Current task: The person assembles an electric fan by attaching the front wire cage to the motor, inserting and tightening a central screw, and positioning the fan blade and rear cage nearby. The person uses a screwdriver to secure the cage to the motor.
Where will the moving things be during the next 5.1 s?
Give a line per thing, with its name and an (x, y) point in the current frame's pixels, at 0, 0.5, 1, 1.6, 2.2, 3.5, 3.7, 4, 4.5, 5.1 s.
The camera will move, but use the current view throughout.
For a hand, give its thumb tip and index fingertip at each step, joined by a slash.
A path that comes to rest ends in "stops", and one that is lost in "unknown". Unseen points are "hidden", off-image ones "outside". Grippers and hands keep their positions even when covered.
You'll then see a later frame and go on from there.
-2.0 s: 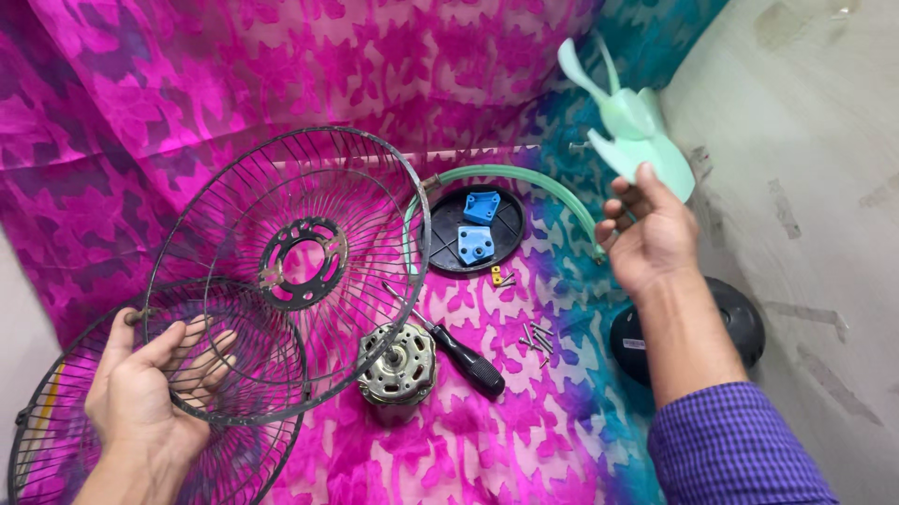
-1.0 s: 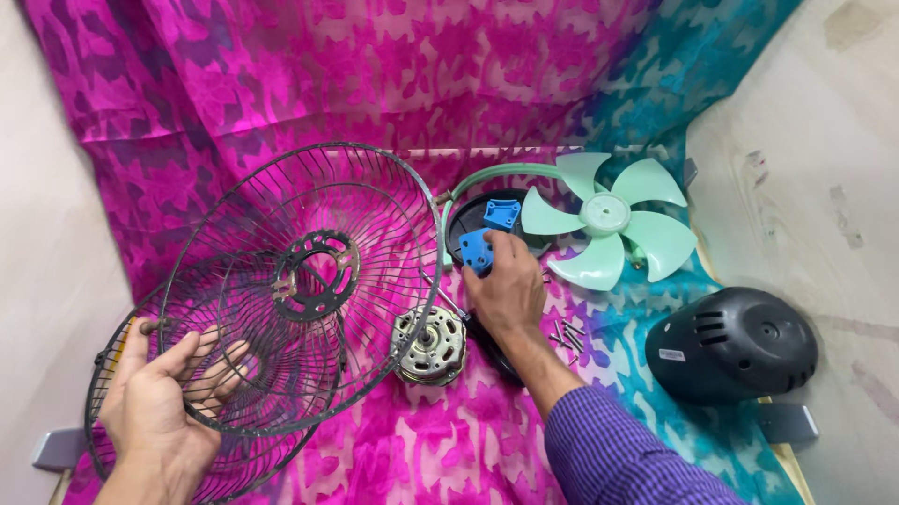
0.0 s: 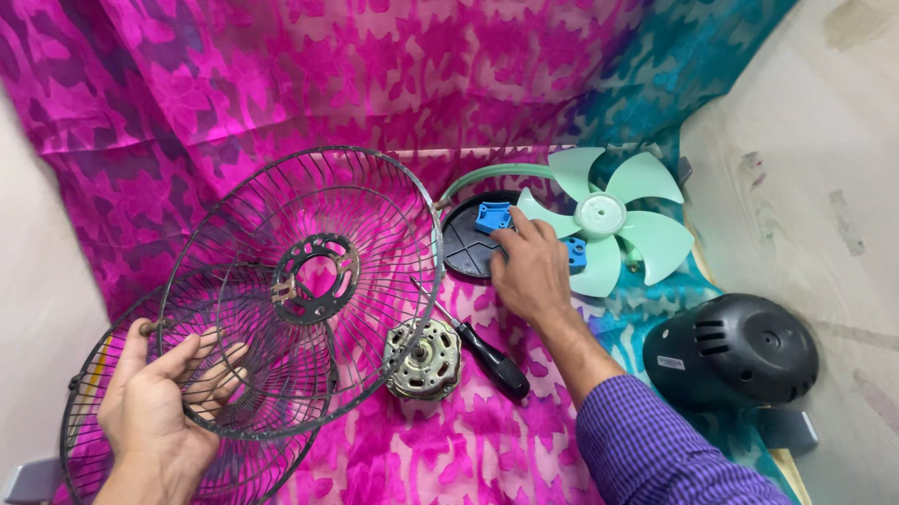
black wire fan cage with open mounting ring and side pins: (302, 289) (283, 277) (273, 273) (299, 303) (281, 299) (297, 298) (302, 301) (302, 298) (364, 310) (400, 317)
blue plastic bracket with ridges: (493, 217) (550, 182) (545, 176) stops
long metal screw: hidden hidden hidden hidden hidden (578, 343) (575, 354) (578, 357) (594, 367) (600, 377)
left hand: (187, 345)/(140, 319) (169, 334)/(113, 308) (161, 349)/(121, 324) (190, 376)/(135, 356) (175, 388)/(139, 361) (193, 378)/(149, 350) (192, 380)/(139, 347) (187, 374)/(143, 341) (239, 367)/(190, 323) (276, 358)/(221, 309)
right hand: (496, 255)/(496, 237) (535, 235)/(530, 211) (472, 374)/(481, 324) (479, 390)/(486, 334) (574, 345)/(569, 317) (580, 358)/(583, 347) (575, 368)/(574, 355) (575, 368)/(578, 357) (602, 341)/(603, 336) (585, 322)/(592, 316)

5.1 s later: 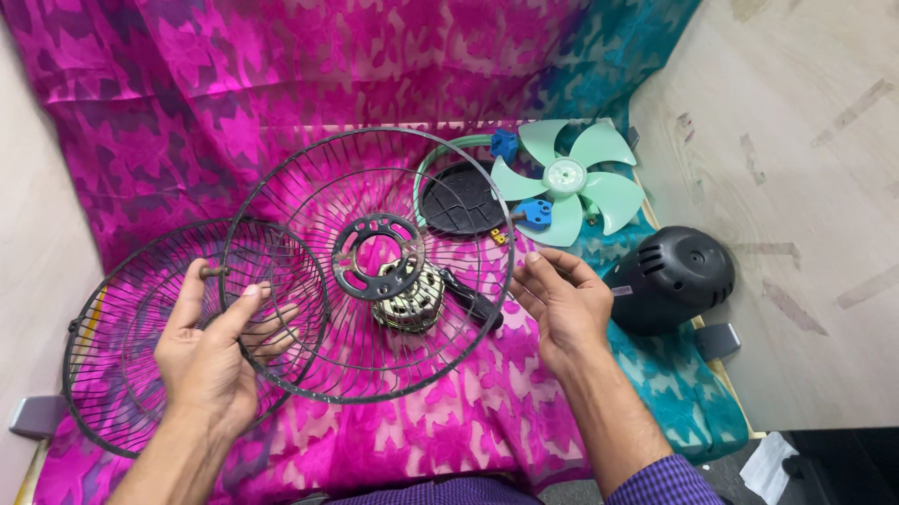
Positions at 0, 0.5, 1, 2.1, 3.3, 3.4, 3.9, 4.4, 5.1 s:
black wire fan cage with open mounting ring and side pins: (369, 262) (293, 241) (275, 251) (397, 289) (398, 294) (396, 294) (395, 289) stops
long metal screw: (550, 313) (554, 320) (532, 287) (542, 224) (432, 276) (430, 278) (423, 275) (396, 296) (393, 290)
left hand: (253, 294)/(197, 254) (176, 302)/(115, 280) (162, 315)/(120, 290) (293, 296)/(246, 262) (307, 329)/(279, 297) (302, 325)/(279, 303) (315, 317)/(276, 277) (314, 314)/(280, 275) (313, 316)/(286, 273)
right hand: (534, 258)/(540, 255) (550, 290)/(556, 285) (534, 293)/(536, 287) (547, 218)/(553, 210) (437, 276)/(440, 267) (435, 278)/(436, 268) (430, 277)/(431, 270) (406, 298)/(406, 288) (384, 301)/(384, 295)

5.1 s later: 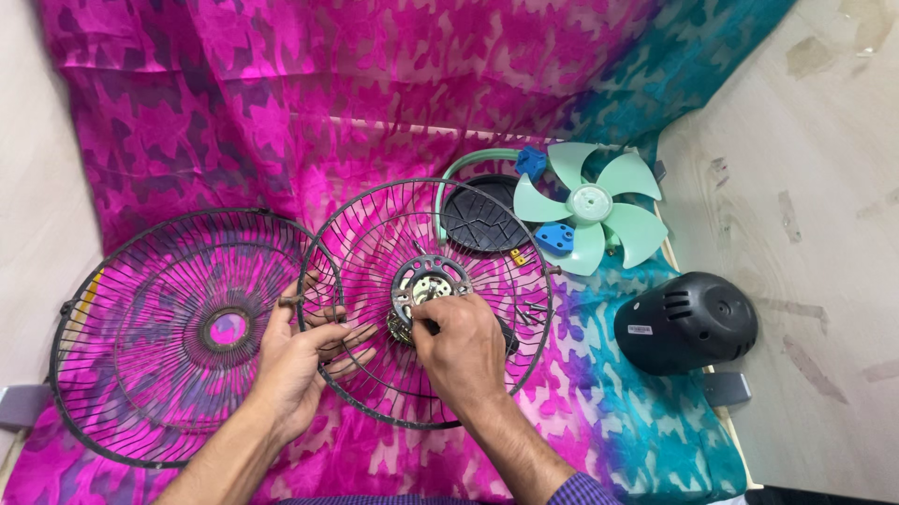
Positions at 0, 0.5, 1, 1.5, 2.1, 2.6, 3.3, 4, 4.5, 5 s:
black wire fan cage with open mounting ring and side pins: (427, 302) (426, 301) (430, 294) (324, 204) (274, 244) (272, 253) (265, 261) (275, 257) (279, 241) (269, 233)
long metal screw: (428, 311) (425, 307) (433, 285) (441, 299) hidden hidden hidden hidden hidden hidden
left hand: (342, 328)/(315, 278) (342, 327)/(315, 274) (333, 322)/(320, 287) (250, 276)/(209, 249) (204, 307)/(170, 303) (203, 314)/(167, 310) (188, 326)/(161, 315) (190, 314)/(172, 304) (183, 309)/(151, 271) (170, 301)/(143, 247)
right hand: (418, 321)/(418, 315) (433, 316)/(431, 305) (443, 293)/(441, 274) (451, 305)/(446, 291) (416, 325)/(426, 328) (425, 321)/(434, 320) (419, 320)/(429, 322) (418, 323)/(430, 321) (411, 322)/(424, 323) (424, 333)/(428, 329)

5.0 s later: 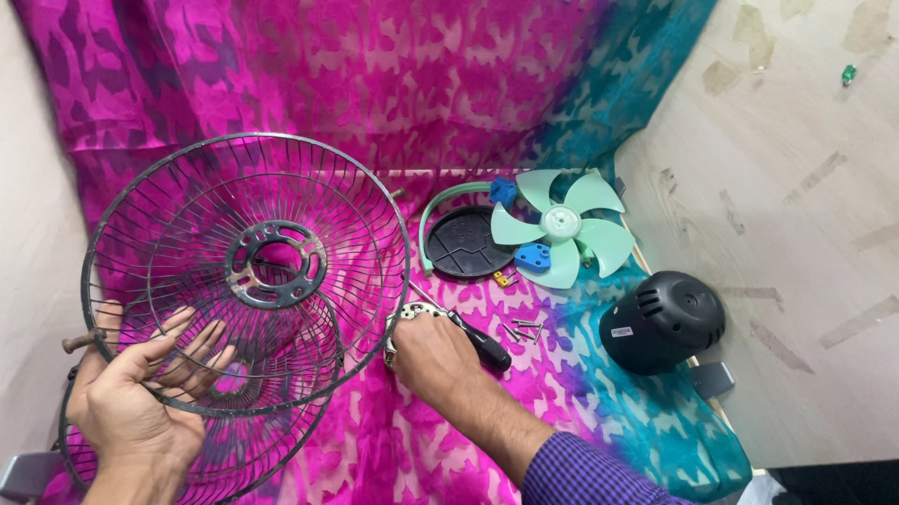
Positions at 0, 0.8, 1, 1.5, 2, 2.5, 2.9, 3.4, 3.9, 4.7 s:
black wire fan cage with open mounting ring and side pins: (253, 272) (245, 268) (258, 271) (248, 266) (248, 270) (289, 275) (280, 270) (286, 276) (264, 272) (285, 274)
blue plastic bracket with holes: (532, 258) (532, 258) (532, 258) (532, 258) (532, 258) (532, 258) (532, 258) (532, 258) (532, 258) (543, 218)
left hand: (160, 343)/(134, 296) (147, 346)/(110, 298) (162, 339)/(140, 301) (154, 336)/(177, 309) (152, 339)/(172, 313) (195, 343)/(226, 321) (189, 344)/(220, 323) (185, 340)/(159, 305) (169, 348)/(163, 320) (184, 339)/(172, 310)
right hand: (408, 354)/(413, 350) (413, 349)/(416, 344) (414, 353)/(412, 352) (411, 358)/(415, 352) (411, 344)/(416, 344) (519, 317)/(523, 311) (520, 324)/(521, 314) (502, 294)/(504, 282) (483, 289)/(484, 287) (540, 229)/(551, 225)

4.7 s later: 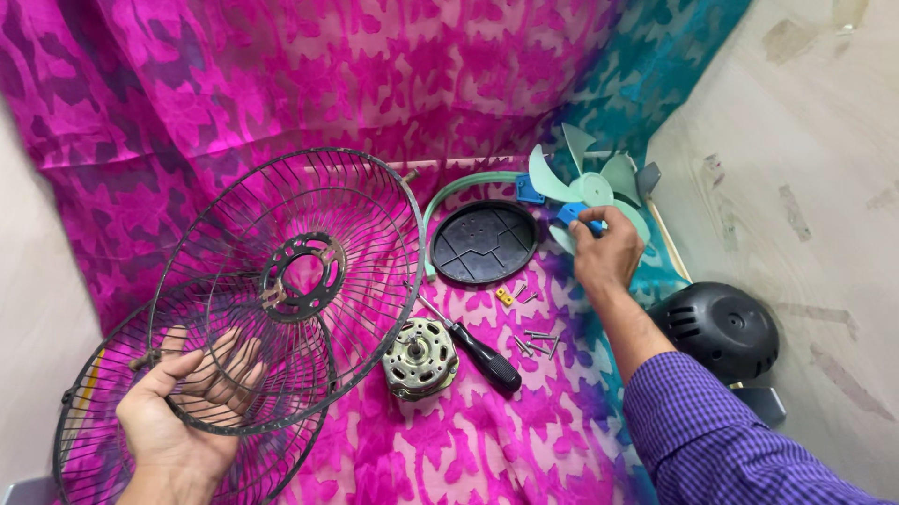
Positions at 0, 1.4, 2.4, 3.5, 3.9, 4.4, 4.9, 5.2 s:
black wire fan cage with open mounting ring and side pins: (291, 288) (321, 299) (361, 280) (404, 241) stops
large black wire fan cage with yellow label: (194, 396) (194, 396) (194, 396) (194, 396) (194, 396) (194, 396) (194, 392) (109, 332)
blue plastic bracket with holes: (577, 216) (561, 224) stops
black-handled screwdriver: (478, 352) (478, 352) (478, 352) (478, 352) (478, 352) (510, 326) (533, 319) (532, 331)
left hand: (188, 361)/(179, 326) (226, 365)/(247, 349) (232, 321)/(257, 318) (342, 376)/(352, 353) (400, 381)/(388, 345) (395, 387)/(377, 342) (312, 397)/(308, 366) (94, 316)/(98, 283)
right hand: (573, 227)/(586, 222) (568, 357)/(572, 337) (550, 367)/(552, 361) (560, 358)/(571, 345) (552, 356)/(558, 351) (521, 353)/(533, 326) (539, 344)/(558, 320) (534, 356)/(555, 328)

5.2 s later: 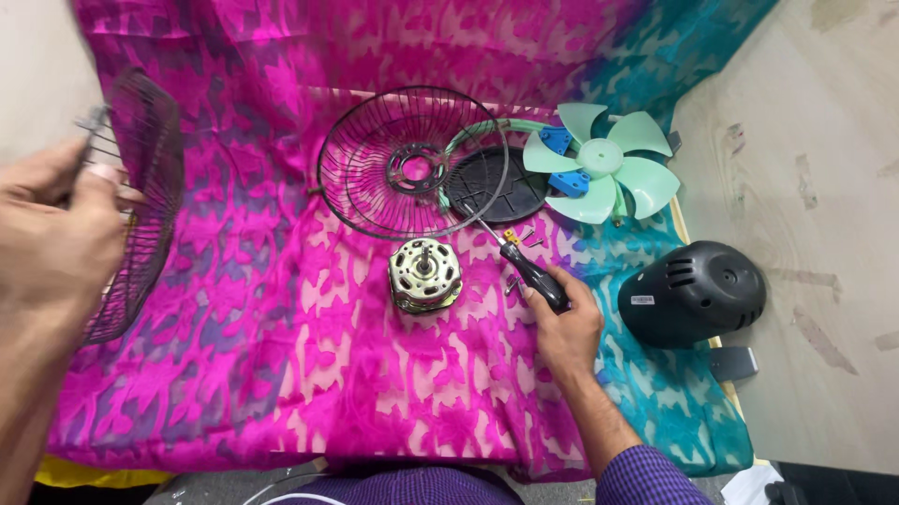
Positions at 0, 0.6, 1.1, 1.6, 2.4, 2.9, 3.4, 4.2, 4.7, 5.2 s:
large black wire fan cage with yellow label: (129, 203) (213, 283) (239, 226) stops
mint green fan blade: (600, 157) (600, 157) (600, 157) (605, 159) (412, 92) (359, 101) (452, 125) (546, 111) (526, 74) (590, 122)
black plastic motor housing: (691, 293) (691, 293) (691, 293) (691, 293) (691, 293) (691, 293) (691, 293) (688, 266) (776, 169) (664, 279)
curved mint green handle: (506, 125) (506, 125) (506, 125) (506, 125) (506, 125) (574, 98) (648, 113) stops
left hand: (123, 171)/(127, 141) (282, 343)/(296, 317) (315, 319)/(307, 281) (383, 273)/(391, 244) (364, 121)/(366, 112) (313, 132)/(318, 125) (417, 156)/(410, 138) (495, 128)/(485, 106) (473, 104)/(464, 72) (527, 149)/(530, 126)
right hand: (528, 289)/(551, 266) (529, 301)/(544, 278) (559, 248)/(571, 238) (594, 194)/(594, 202) (551, 189)/(536, 191) (603, 189)/(623, 170) (591, 214)/(598, 195) (677, 284)/(743, 211) (789, 197)/outside (670, 296)/(728, 228)

